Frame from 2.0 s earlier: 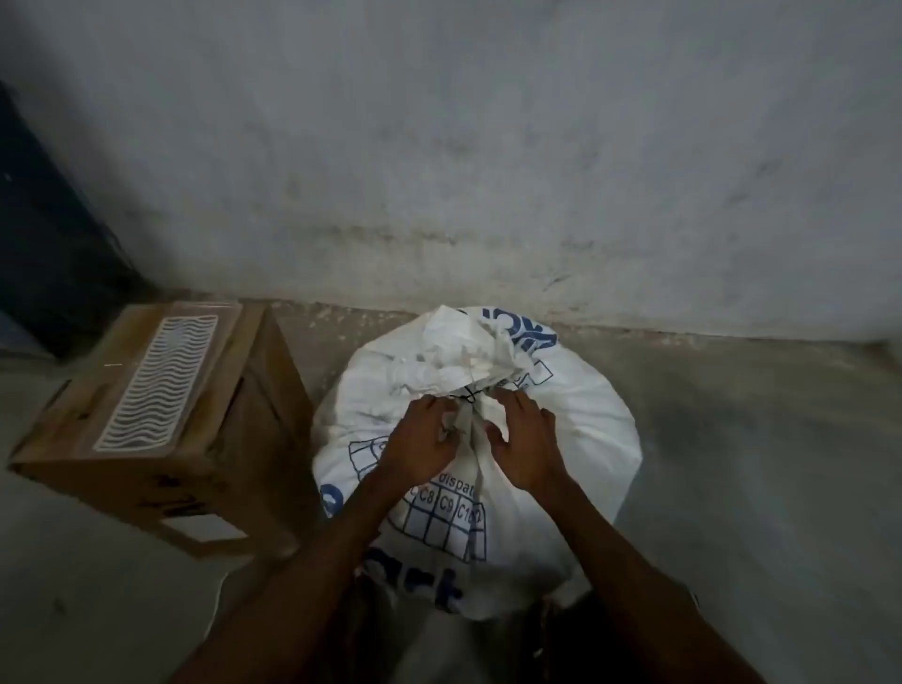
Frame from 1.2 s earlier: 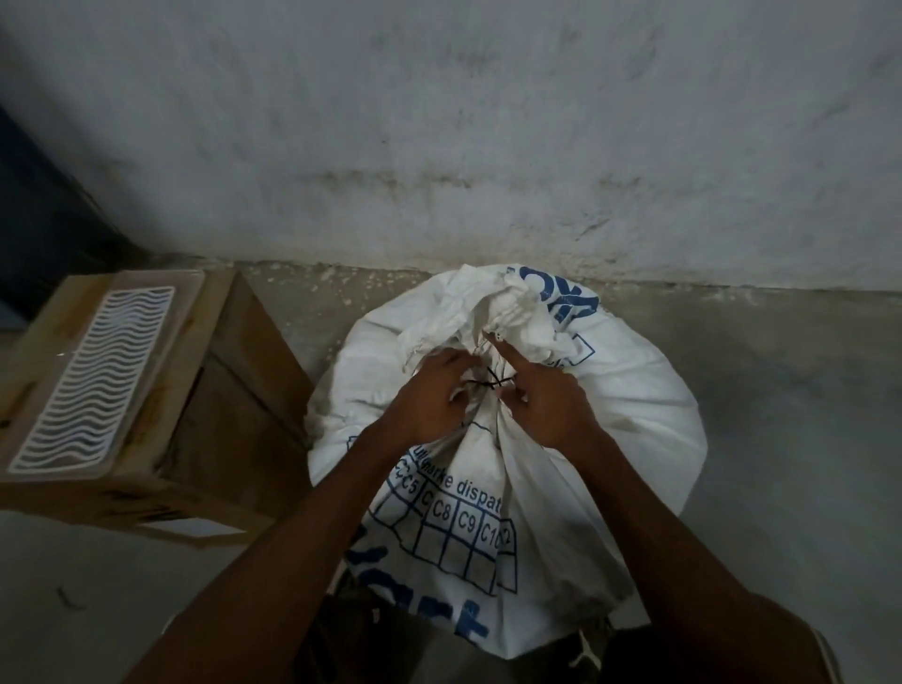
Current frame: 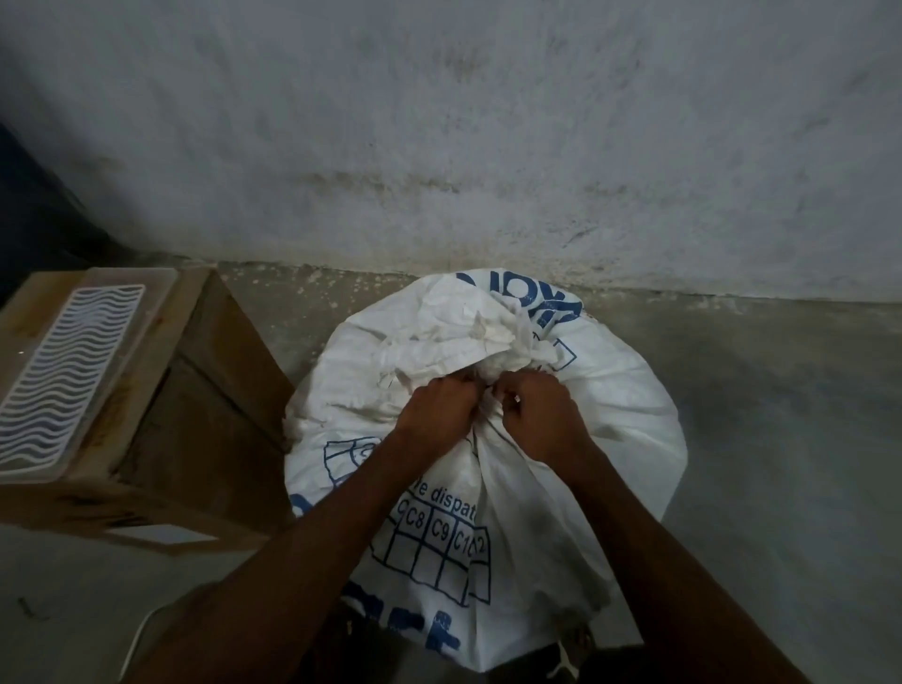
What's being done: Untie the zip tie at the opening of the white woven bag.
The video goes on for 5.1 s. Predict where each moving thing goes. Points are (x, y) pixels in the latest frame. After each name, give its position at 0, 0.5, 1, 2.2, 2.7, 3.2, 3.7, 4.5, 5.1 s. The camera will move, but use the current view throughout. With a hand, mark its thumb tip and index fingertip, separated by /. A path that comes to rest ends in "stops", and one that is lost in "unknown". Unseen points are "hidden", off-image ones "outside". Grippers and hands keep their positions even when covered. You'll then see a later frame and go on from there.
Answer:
black zip tie: (489, 388) (472, 401) (472, 397) (453, 383) (453, 386) (469, 386) stops
left hand: (474, 398)/(476, 394) (456, 413)/(475, 391) (476, 417)/(471, 388) (435, 393)/(439, 393) (423, 391)/(435, 394) (448, 388)/(460, 384) (449, 382)/(456, 384) (448, 398)/(446, 377) (459, 408)/(451, 407)
right hand: (508, 400)/(496, 396) (491, 392)/(476, 382) (482, 399)/(491, 397) (480, 378)/(469, 365) (483, 391)/(462, 383) (489, 387)/(471, 382) (482, 384)/(493, 369) (483, 396)/(480, 378) (485, 392)/(483, 383)

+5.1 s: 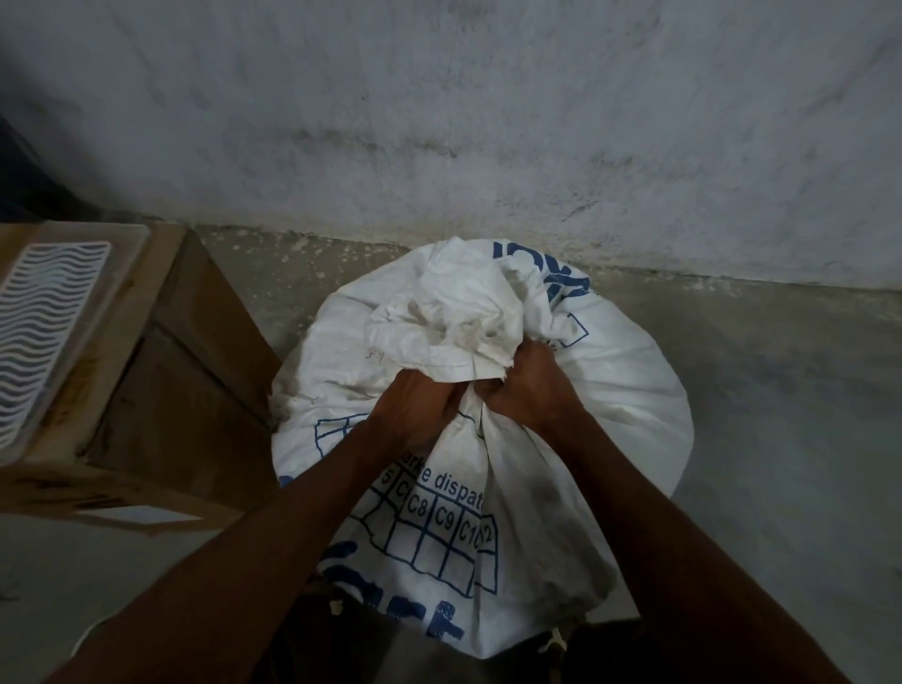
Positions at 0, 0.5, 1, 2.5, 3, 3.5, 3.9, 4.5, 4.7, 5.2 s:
black zip tie: (483, 366) (486, 365) (487, 372) (482, 361) (456, 356) (463, 361) (474, 360) (483, 353) (482, 361) (477, 384)
left hand: (463, 387)/(453, 386) (466, 358)/(469, 370) (473, 378)/(466, 357) (479, 355)/(455, 341) (437, 351)/(435, 348) (444, 369)/(463, 360) (461, 364)/(461, 367) (450, 341)/(444, 357) (460, 350)/(448, 370) (473, 389)/(469, 393)
right hand: (492, 371)/(490, 361) (495, 347)/(478, 323) (512, 311)/(485, 318) (496, 346)/(479, 330) (478, 361)/(470, 354) (474, 361)/(471, 350) (489, 362)/(475, 348) (489, 358)/(490, 355) (491, 357)/(487, 352) (540, 379)/(540, 371)

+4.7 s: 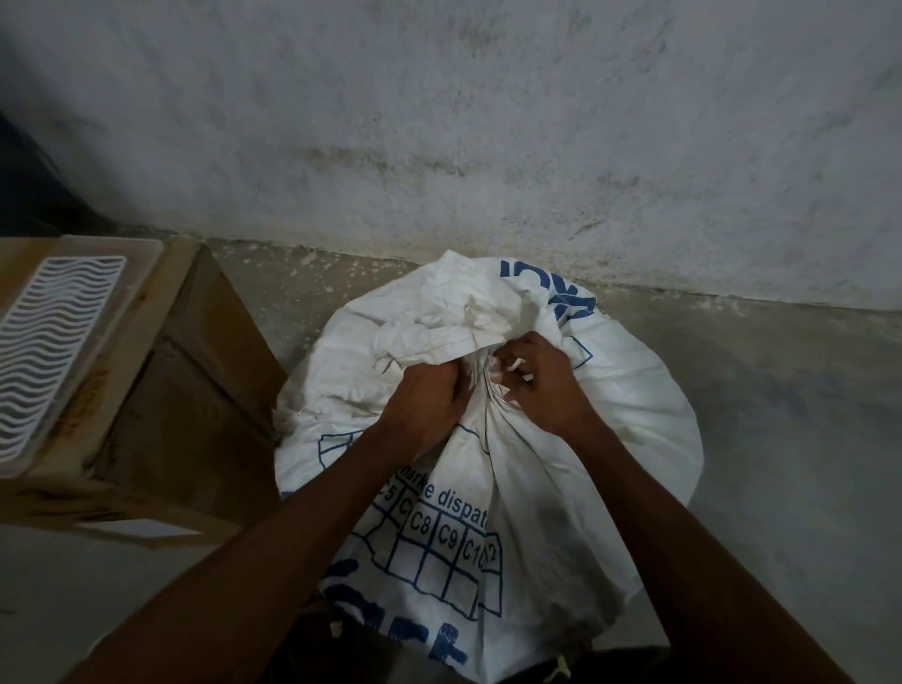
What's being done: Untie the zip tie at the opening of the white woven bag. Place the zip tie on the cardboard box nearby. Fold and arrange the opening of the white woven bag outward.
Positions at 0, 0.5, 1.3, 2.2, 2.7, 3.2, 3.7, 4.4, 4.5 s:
white woven bag with blue print: (488, 460) (491, 456) (499, 418) (499, 418) (499, 418) (499, 418) (499, 418) (490, 454) (488, 456)
black zip tie: (490, 378) (486, 401) (605, 615) outside (25, 329) (48, 345) (25, 381) stops
left hand: (468, 367)/(456, 387) (481, 407)/(477, 411) (564, 660)/(573, 648) outside outside outside (99, 443)/(116, 410) (436, 441)/(435, 413) (451, 420)/(447, 385)
right hand: (499, 375)/(496, 370) (550, 398)/(550, 390) (682, 652)/(674, 638) (21, 319)/(7, 319) (49, 309)/(20, 312) (38, 322)/(32, 324) (194, 417)/(191, 411) (510, 433)/(513, 409) (509, 415)/(516, 388)

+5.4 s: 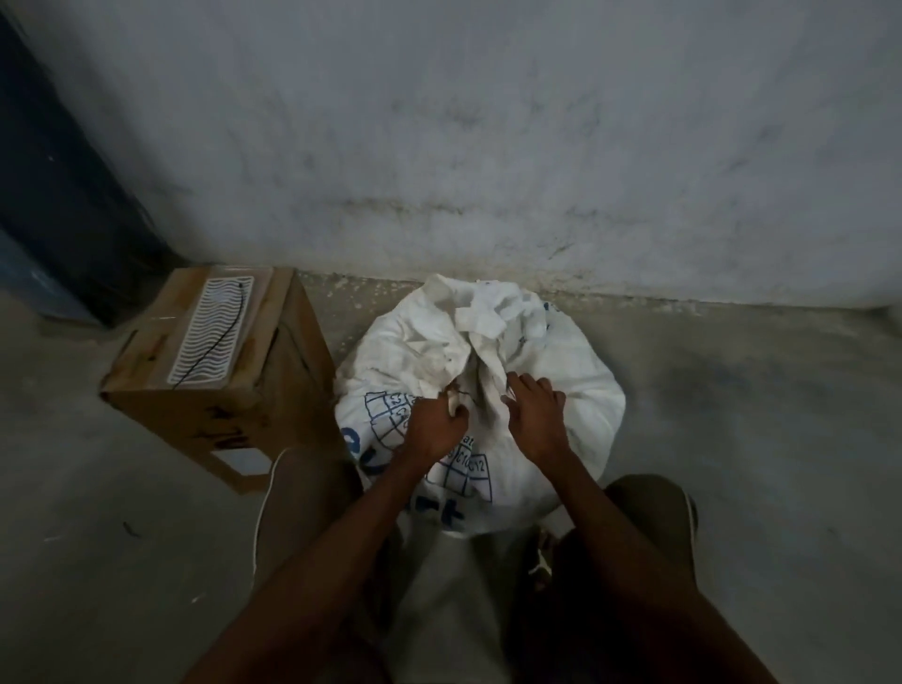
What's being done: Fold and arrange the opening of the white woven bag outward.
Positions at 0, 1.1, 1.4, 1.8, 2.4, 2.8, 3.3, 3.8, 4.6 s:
left hand: (460, 408)/(455, 405) (512, 548)/(501, 528) (465, 505)/(490, 440) (514, 513)/(494, 471) (484, 408)/(514, 354) (482, 347)/(486, 313) (495, 322)/(491, 302) (494, 290)/(474, 284) (452, 282)/(433, 270)
right hand: (512, 404)/(508, 386) (512, 454)/(528, 468) (519, 466)/(520, 450) (533, 415)/(557, 403) (552, 420)/(537, 409) (625, 389)/(628, 358) (538, 322)/(534, 312) (560, 337)/(578, 273) (517, 322)/(518, 285)

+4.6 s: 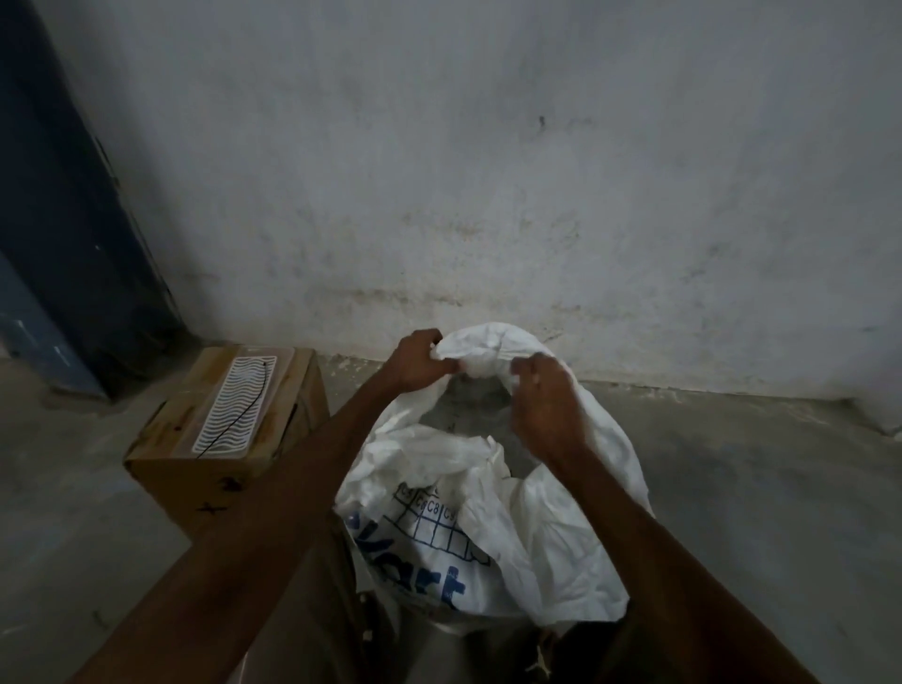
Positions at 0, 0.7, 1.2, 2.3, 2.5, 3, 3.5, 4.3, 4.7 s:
white woven bag with blue print: (486, 482) (487, 501) (471, 502) (494, 484) (493, 487) (498, 485) (491, 488) (483, 479) (489, 480)
left hand: (462, 366)/(445, 356) (428, 370)/(434, 353) (401, 381)/(407, 390) (482, 364)/(475, 358) (469, 348)/(465, 365) (489, 357)/(485, 366) (506, 354)/(494, 363) (513, 352)/(503, 361) (530, 354)/(525, 361)
right hand: (518, 402)/(518, 370) (435, 473)/(421, 469) (481, 374)/(486, 348) (493, 341)/(494, 362) (494, 360)/(503, 361) (508, 355)/(516, 372) (520, 355)/(524, 356) (546, 368)/(552, 383) (546, 369)/(557, 379)

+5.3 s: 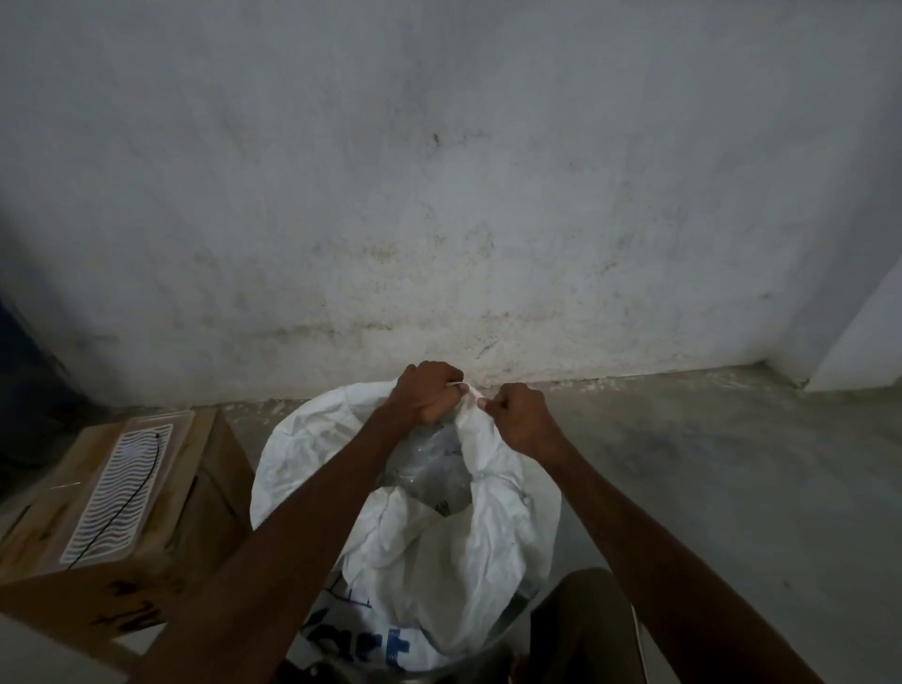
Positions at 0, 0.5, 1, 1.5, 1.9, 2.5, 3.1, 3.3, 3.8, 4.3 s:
white woven bag with blue print: (416, 525) (415, 525) (418, 518) (417, 517) (420, 519) (409, 521) (392, 578) (391, 576) (391, 558) (404, 538)
left hand: (462, 382)/(453, 396) (463, 379)/(464, 387) (478, 381)/(475, 392) (502, 384)/(486, 392) (517, 402)/(509, 389) (515, 482)/(496, 460) (425, 451)/(438, 443) (438, 456)/(441, 436) (418, 448)/(429, 453) (427, 501)/(423, 467)
right hand: (482, 399)/(499, 416) (489, 397)/(506, 429) (508, 403)/(531, 433) (511, 395)/(524, 427) (537, 376)/(517, 402) (536, 382)/(502, 403) (496, 446)/(459, 391) (493, 452)/(481, 436) (468, 484)/(455, 431) (507, 445)/(497, 445)

